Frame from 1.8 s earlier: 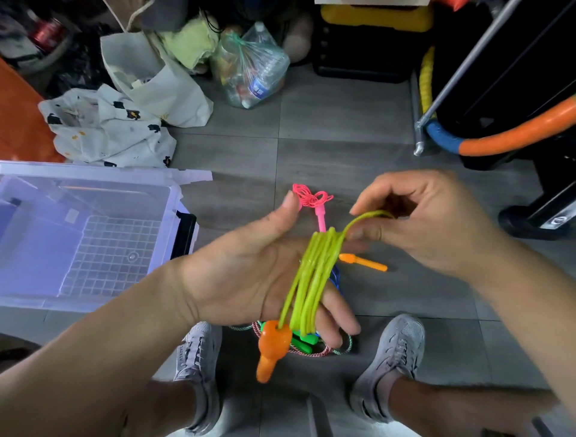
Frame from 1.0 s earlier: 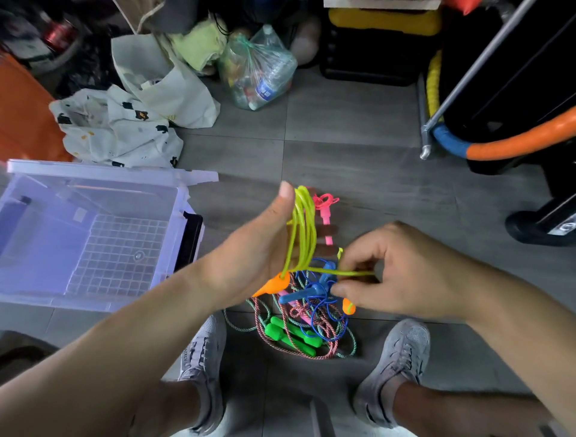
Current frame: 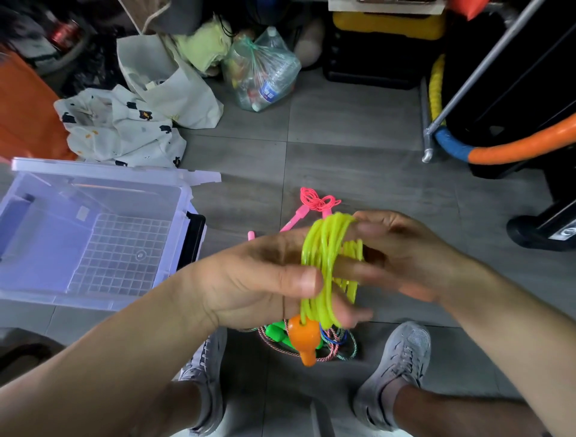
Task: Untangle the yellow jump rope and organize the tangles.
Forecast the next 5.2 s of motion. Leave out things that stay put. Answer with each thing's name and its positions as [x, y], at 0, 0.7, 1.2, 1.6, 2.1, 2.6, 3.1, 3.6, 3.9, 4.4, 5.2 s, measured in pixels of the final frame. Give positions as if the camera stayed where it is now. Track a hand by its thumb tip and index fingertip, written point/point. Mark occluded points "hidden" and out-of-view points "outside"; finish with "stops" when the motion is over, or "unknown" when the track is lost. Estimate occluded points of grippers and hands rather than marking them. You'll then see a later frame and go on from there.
yellow jump rope with orange handles: [326, 266] [288, 213] [338, 272] [282, 199] [313, 248] [324, 263] [320, 253] [309, 247] [323, 254] [339, 271] [339, 266]
left hand: [335, 294]/[370, 253] [331, 299]/[321, 183] [355, 343]/[358, 269] [308, 197]/[297, 152] [341, 342]/[325, 268] [343, 319]/[355, 285] [320, 227]/[295, 251] [319, 230]/[295, 255] [332, 245]/[301, 277] [347, 258]/[315, 287] [342, 247]/[308, 277]
right hand: [347, 237]/[331, 242] [346, 269]/[353, 279] [358, 227]/[357, 231] [327, 251]/[314, 261] [346, 261]/[356, 266] [345, 244]/[354, 228] [356, 229]/[357, 241] [377, 202]/[378, 221] [401, 168]/[381, 179] [385, 179]/[367, 170] [343, 221]/[318, 216]

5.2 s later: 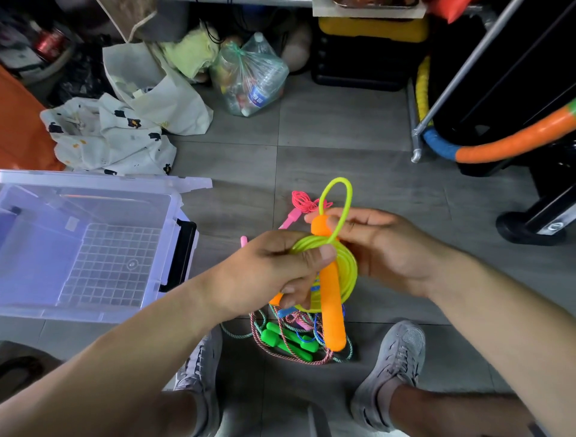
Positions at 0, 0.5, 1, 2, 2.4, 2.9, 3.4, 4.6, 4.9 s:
yellow jump rope with orange handles: [326, 270] [313, 250] [304, 229] [280, 216] [261, 200] [287, 214] [303, 221] [313, 229] [325, 226]
left hand: [327, 251]/[295, 282] [317, 230]/[296, 265] [305, 208]/[288, 252] [273, 186]/[277, 211] [241, 163]/[254, 186] [261, 187]/[280, 201] [282, 205]/[303, 219] [296, 231]/[292, 240] [310, 239]/[308, 235]
right hand: [329, 225]/[305, 221] [314, 268]/[292, 236] [306, 261]/[299, 240] [323, 254]/[315, 257] [366, 232]/[358, 225] [351, 214]/[352, 200] [352, 196]/[348, 187] [353, 177]/[359, 175] [339, 183]/[368, 159]

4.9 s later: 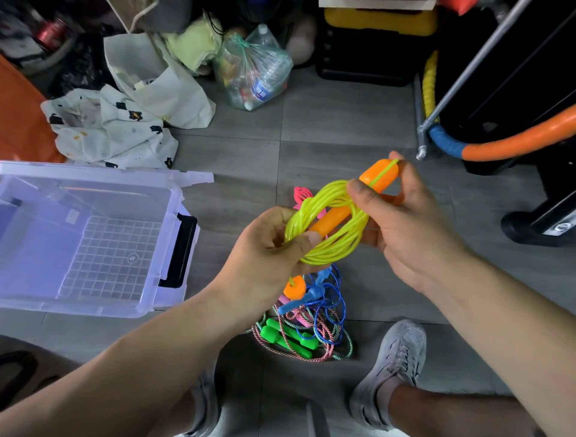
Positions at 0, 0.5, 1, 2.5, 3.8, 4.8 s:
yellow jump rope with orange handles: [328, 223] [333, 224] [332, 230] [286, 207] [285, 213] [282, 216]
left hand: [312, 236]/[310, 232] [311, 246]/[320, 230] [312, 245]/[326, 230] [267, 193]/[276, 194] [286, 205]/[283, 202] [273, 206]/[281, 208]
right hand: [343, 179]/[374, 154] [359, 181]/[389, 155] [343, 194]/[339, 178] [348, 271]/[341, 255] [307, 249]/[302, 228] [299, 264]/[296, 243]

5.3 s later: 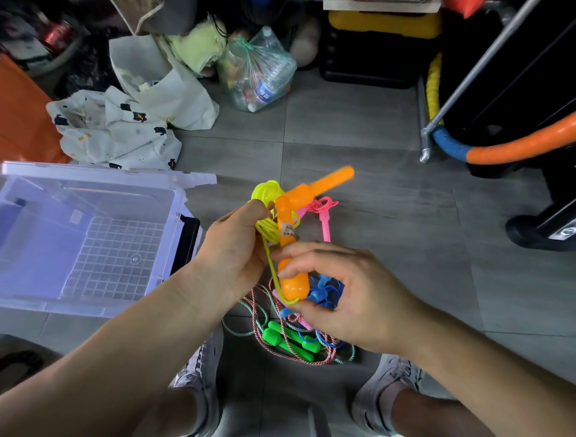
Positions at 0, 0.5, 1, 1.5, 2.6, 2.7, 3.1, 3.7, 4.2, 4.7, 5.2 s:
yellow jump rope with orange handles: [277, 216] [282, 219] [302, 222] [306, 226] [315, 244] [314, 236] [314, 237] [296, 220] [286, 212] [308, 232] [307, 234]
left hand: [275, 216]/[283, 208] [281, 215]/[285, 216] [291, 223]/[306, 222] [299, 222]/[300, 223] [312, 224]/[322, 229] [301, 216]/[315, 222] [298, 214]/[315, 229] [286, 201]/[301, 206] [271, 192]/[281, 202] [300, 211]/[313, 215] [294, 211]/[299, 215]
right hand: [291, 301]/[281, 274] [300, 294]/[292, 263] [328, 234]/[319, 207] [330, 245]/[323, 221] [319, 254]/[313, 230] [316, 251]/[312, 216] [313, 282]/[310, 232] [310, 309]/[313, 255] [323, 246]/[311, 227] [328, 231]/[318, 226] [324, 244]/[314, 235]

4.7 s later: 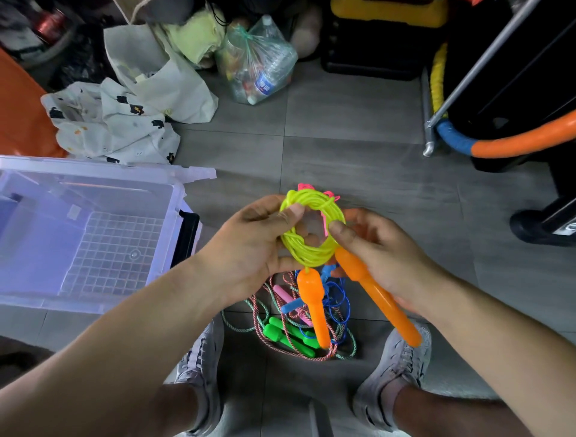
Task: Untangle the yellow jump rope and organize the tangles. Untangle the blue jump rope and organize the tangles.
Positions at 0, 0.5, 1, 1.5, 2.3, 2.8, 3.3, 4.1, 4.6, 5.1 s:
yellow jump rope with orange handles: [311, 229] [309, 231] [313, 227] [352, 204] [359, 205] [355, 206] [356, 205] [355, 214] stops
blue jump rope: [329, 297] [329, 297] [329, 297] [329, 297] [329, 297] [329, 297] [329, 297] [321, 293] [322, 283] [344, 265]
left hand: [302, 207]/[316, 211] [296, 207]/[301, 211] [311, 223]/[308, 226] [340, 202]/[341, 215] [344, 214]/[348, 217] [343, 219]/[347, 217] [332, 222]/[333, 226] [312, 302]/[306, 298] [312, 272]/[308, 285] [287, 279]/[308, 233]
right hand: [332, 228]/[321, 223] [327, 241]/[317, 232] [333, 223]/[328, 225] [360, 204]/[356, 209] [367, 202]/[365, 205] [361, 205]/[366, 211] [362, 222]/[369, 216] [333, 286]/[338, 300] [329, 259]/[327, 266] [372, 230]/[367, 241]

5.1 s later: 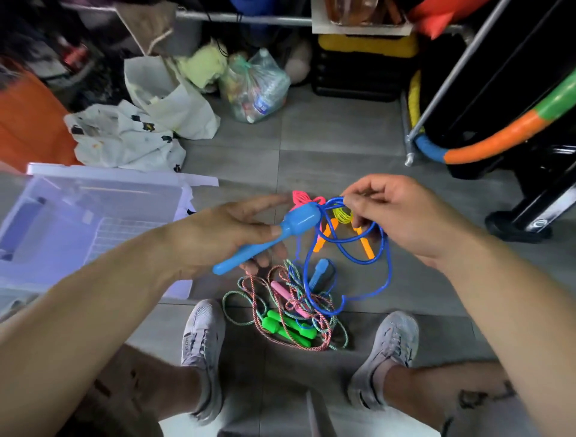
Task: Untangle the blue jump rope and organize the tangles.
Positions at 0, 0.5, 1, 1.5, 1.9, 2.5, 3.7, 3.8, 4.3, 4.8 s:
blue jump rope: [328, 234] [322, 219] [308, 207] [246, 179] [304, 242] [293, 223] [309, 246] [304, 240] [293, 224] [279, 223]
left hand: [282, 234]/[298, 202] [341, 205]/[328, 200] [312, 160]/[308, 177] [230, 146]/[218, 160] [298, 245]/[307, 230] [295, 189]/[298, 200] [326, 226]/[324, 236] [318, 217]/[309, 232] [297, 186]/[291, 191] [286, 198]/[273, 208]
right hand: [346, 199]/[343, 208] [329, 198]/[321, 185] [332, 177]/[300, 205] [345, 206]/[340, 222] [320, 208]/[309, 206] [320, 214]/[334, 233] [314, 198]/[316, 200] [321, 195]/[319, 204] [319, 226]/[320, 230] [331, 223]/[331, 226]

